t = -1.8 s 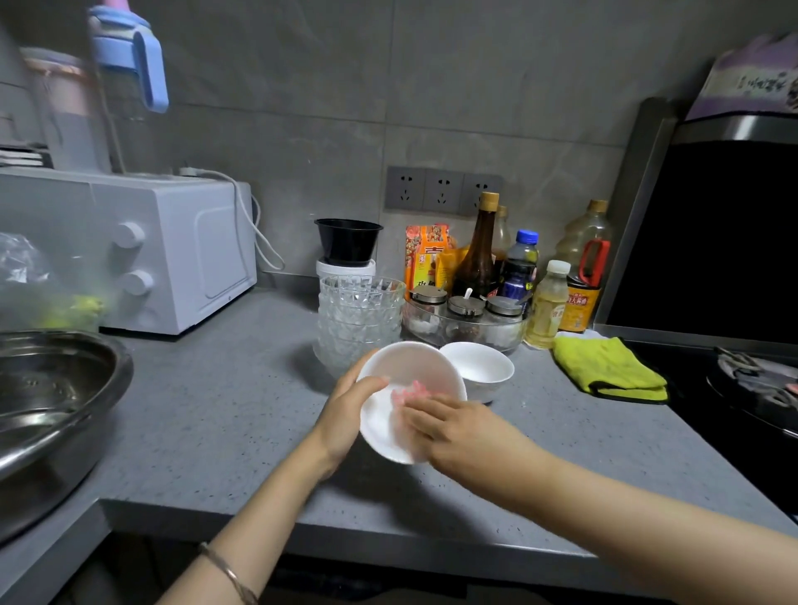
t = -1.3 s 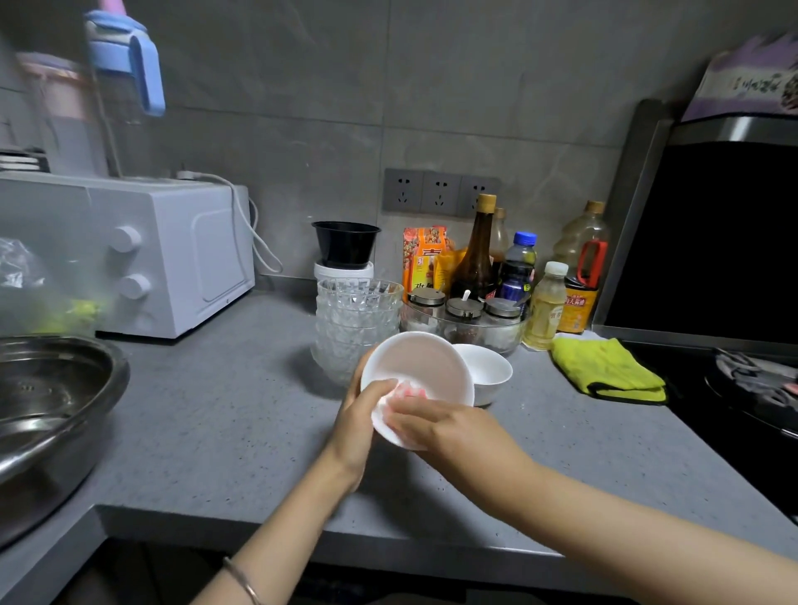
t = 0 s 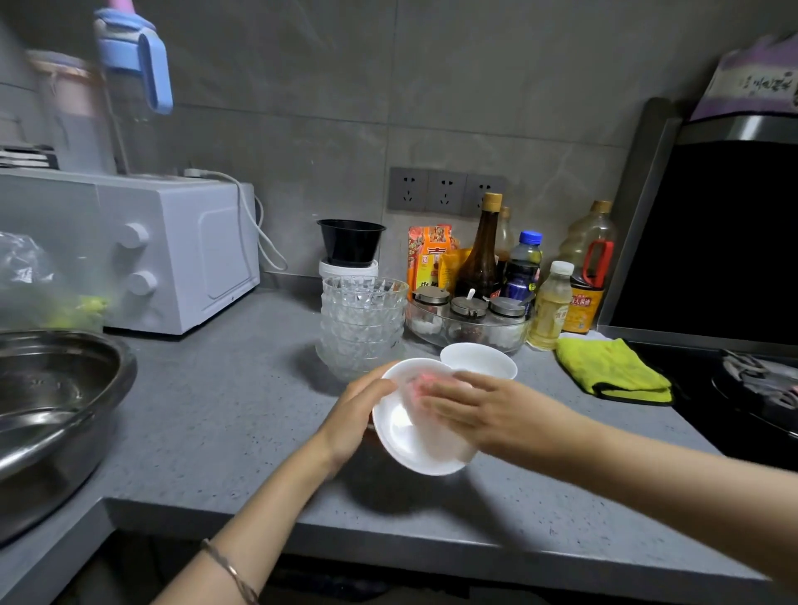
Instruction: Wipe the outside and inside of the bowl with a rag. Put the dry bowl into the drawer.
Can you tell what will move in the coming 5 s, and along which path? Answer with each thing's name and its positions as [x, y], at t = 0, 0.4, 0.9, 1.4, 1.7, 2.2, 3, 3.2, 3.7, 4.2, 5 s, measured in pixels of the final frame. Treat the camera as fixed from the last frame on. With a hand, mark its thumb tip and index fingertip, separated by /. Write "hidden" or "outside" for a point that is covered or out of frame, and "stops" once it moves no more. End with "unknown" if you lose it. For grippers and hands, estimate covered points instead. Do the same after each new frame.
white ceramic bowl: [423, 417] [423, 394] [423, 394] [413, 391] [399, 391] [420, 401] [401, 380] [390, 378] [403, 379] [406, 401] outside
pink and white striped rag: [428, 387] [428, 405] [397, 398] [414, 397] [420, 413] [470, 343] [409, 359] [415, 368] [406, 388] [478, 459] [591, 507]
left hand: [399, 383]/[422, 369] [389, 371]/[415, 348] [390, 372]/[411, 354] [385, 369]/[407, 351] [374, 360]/[406, 347] [398, 354]/[416, 354] [364, 330]/[409, 359] [349, 330]/[390, 358] [362, 333]/[395, 371] [373, 349]/[384, 371] outside
right hand: [467, 433]/[444, 421] [453, 447]/[408, 408] [422, 471]/[397, 414] [429, 464]/[425, 407] [393, 442]/[392, 421] [440, 371]/[427, 346] [414, 394]/[393, 364] [422, 406]/[400, 382] [414, 424]/[388, 408] [471, 468]/[463, 452] outside

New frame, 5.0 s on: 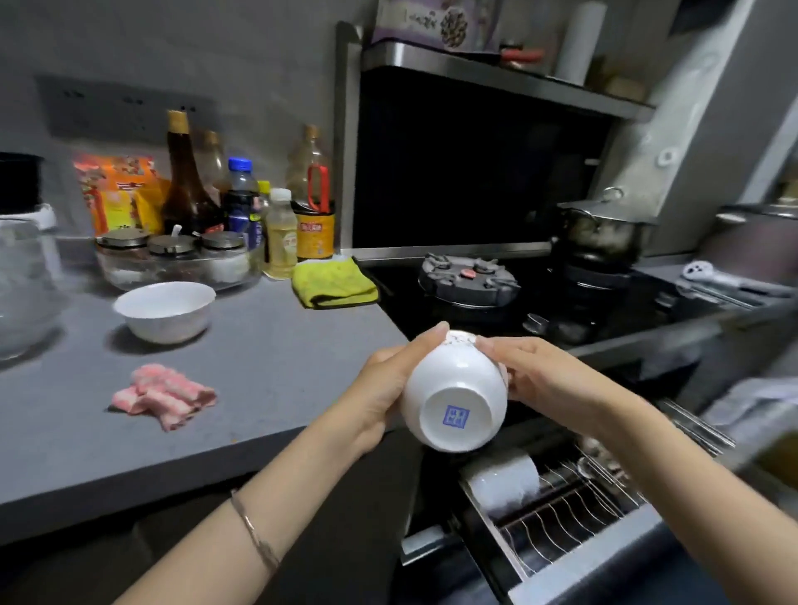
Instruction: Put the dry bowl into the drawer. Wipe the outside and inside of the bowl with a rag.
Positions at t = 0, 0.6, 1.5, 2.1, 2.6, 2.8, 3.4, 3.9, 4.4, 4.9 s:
white ceramic bowl: [455, 394] [620, 448] [564, 462] [549, 473] [541, 476] [542, 474] hidden hidden hidden hidden
left hand: [451, 330]/[459, 354] [563, 439]/[565, 432] [546, 508]/[518, 485] [548, 505]/[519, 483] [550, 505]/[524, 481] [553, 502]/[533, 464] [575, 441]/[574, 440] [374, 331]/[379, 332] [151, 382]/[153, 371] [134, 374]/[138, 360]
right hand: [473, 343]/[452, 369] [634, 419]/[619, 427] [568, 442]/[569, 444] [547, 454]/[541, 455] [530, 452]/[529, 459] [535, 459]/[539, 465] [599, 410]/[597, 390] [403, 338]/[407, 298] [189, 371]/[200, 342] [174, 387]/[165, 358]

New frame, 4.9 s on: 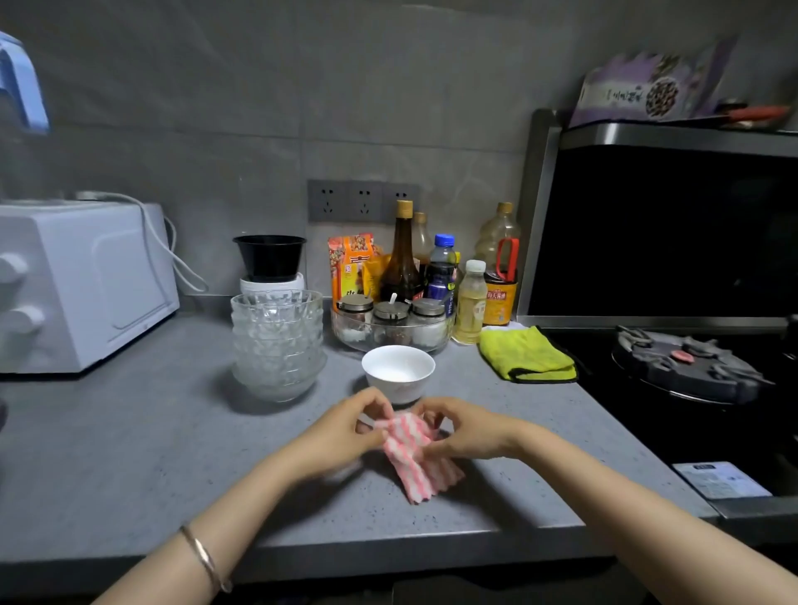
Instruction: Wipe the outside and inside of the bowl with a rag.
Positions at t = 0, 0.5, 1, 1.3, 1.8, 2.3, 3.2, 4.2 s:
white ceramic bowl: [399, 373] [399, 373] [405, 372] [399, 371] [404, 355] [339, 387] [333, 408] [325, 389]
pink and white striped rag: [416, 455] [427, 404] [465, 370] [475, 371] [486, 340] [315, 373] [322, 362] [327, 370]
left hand: [385, 434]/[391, 422] [401, 390]/[397, 350] [417, 365]/[407, 339] [422, 390]/[415, 387] [395, 328]/[403, 336] [284, 326]/[330, 348] [299, 327]/[331, 356] [286, 334]/[303, 350]
right hand: [416, 452]/[405, 422] [426, 396]/[429, 387] [471, 347]/[449, 362] [483, 350]/[466, 363] [508, 317]/[479, 320] [318, 376]/[305, 342] [313, 344]/[302, 324] [331, 358]/[317, 319]

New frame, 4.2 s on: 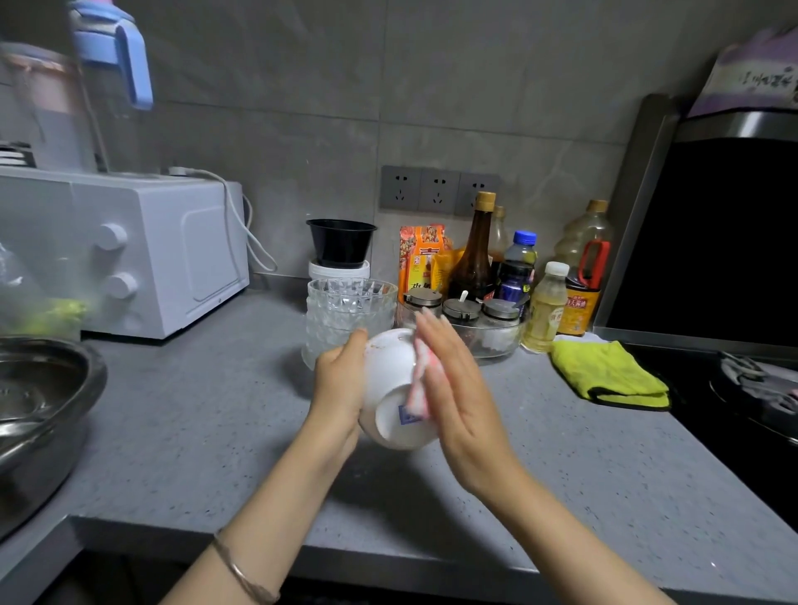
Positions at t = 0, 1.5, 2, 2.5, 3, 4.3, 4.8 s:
white ceramic bowl: [398, 389] [417, 382] [422, 410] [396, 397] [419, 392] [419, 376] [417, 395]
pink and white striped rag: [421, 378] [444, 345] [439, 366] [405, 366] [467, 362] [473, 359] [445, 373]
left hand: [365, 328]/[383, 347] [379, 323]/[395, 346] [413, 319]/[412, 378] [369, 321]/[388, 351] [373, 345]/[392, 361] [362, 334]/[393, 349] [398, 375]/[422, 379]
right hand: [423, 363]/[408, 318] [451, 315]/[412, 315] [428, 327]/[436, 380] [401, 380]/[389, 327] [464, 321]/[431, 362] [477, 321]/[439, 336] [465, 337]/[441, 370]

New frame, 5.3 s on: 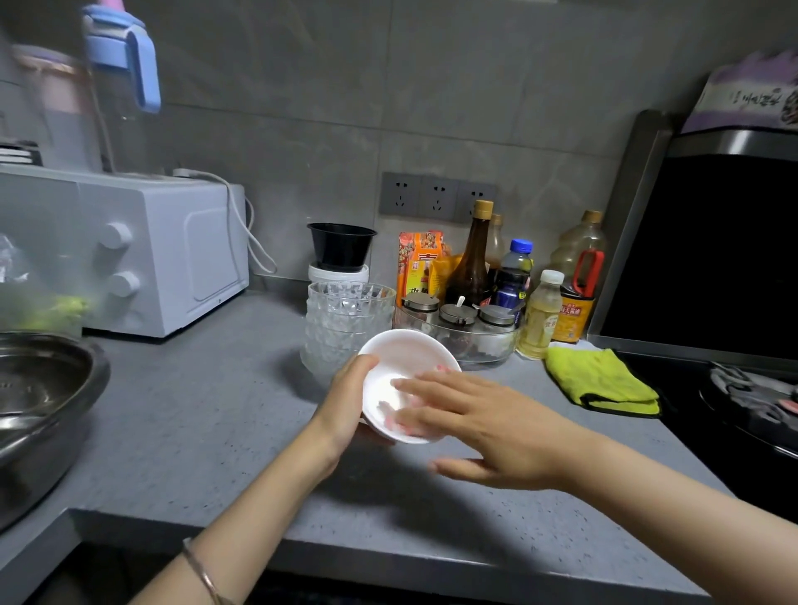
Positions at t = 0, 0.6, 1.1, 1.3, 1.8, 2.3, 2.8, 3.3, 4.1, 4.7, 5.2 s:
white ceramic bowl: [407, 384] [419, 388] [427, 388] [411, 412] [413, 399] [419, 381] [424, 379] [426, 386] [426, 386] [422, 413] [424, 408]
pink and white striped rag: [411, 409] [395, 412] [404, 408] [420, 419] [397, 422] [399, 402] [407, 402] [423, 407] [415, 428] [428, 383] [430, 423]
left hand: [374, 354]/[398, 362] [385, 359]/[403, 362] [410, 384]/[413, 364] [392, 393]/[408, 389] [388, 388]/[403, 384] [397, 379]/[407, 364] [400, 387]/[411, 356] [403, 382]/[418, 367] [403, 371]/[411, 363] [407, 394]/[425, 394] [402, 381]/[417, 383]
right hand: [424, 458]/[397, 406] [424, 470]/[392, 428] [409, 447]/[399, 441] [448, 458]/[423, 443] [415, 454]/[401, 447] [398, 434]/[399, 428] [412, 420]/[398, 403] [450, 430]/[422, 409] [400, 443]/[386, 415] [490, 448]/[438, 409] [414, 465]/[407, 386]

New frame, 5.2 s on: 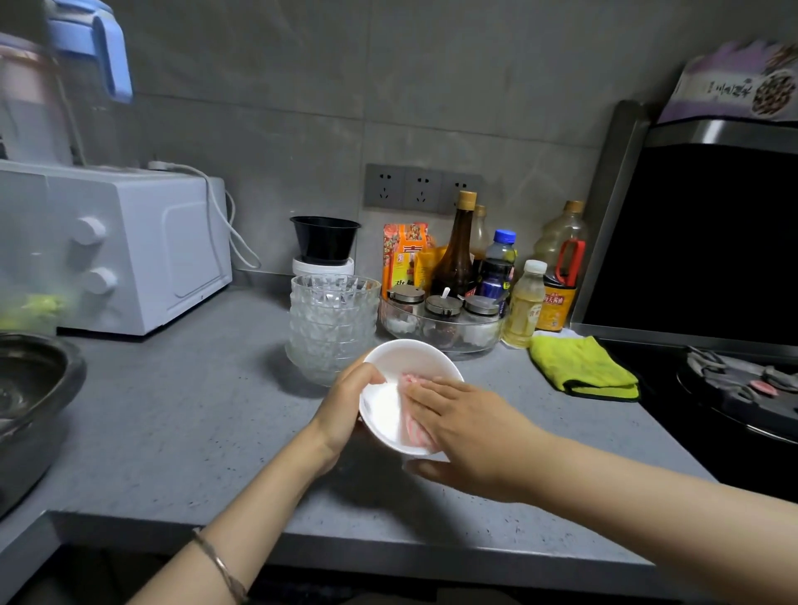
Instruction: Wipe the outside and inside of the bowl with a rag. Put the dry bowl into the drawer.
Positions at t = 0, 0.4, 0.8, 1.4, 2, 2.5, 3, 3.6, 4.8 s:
white ceramic bowl: [409, 397] [407, 391] [404, 390] [403, 396] [430, 367] [404, 362] [398, 367] [386, 358] [593, 446]
pink and white striped rag: [415, 412] [397, 398] [409, 401] [398, 426] [488, 323] [475, 295] [391, 353] [411, 329] [467, 451]
left hand: [387, 371]/[402, 373] [378, 365]/[396, 368] [377, 361]/[389, 361] [379, 368]/[396, 376] [381, 331]/[426, 335] [361, 307]/[405, 323] [364, 318]/[409, 338] [349, 303]/[385, 327] [586, 383]/[588, 408]
right hand: [400, 454]/[392, 376] [390, 493]/[367, 417] [405, 467]/[396, 422] [386, 442]/[390, 434] [458, 365]/[426, 322] [451, 292]/[446, 282] [393, 377]/[382, 339] [418, 348]/[413, 305] [660, 396]/[609, 390]

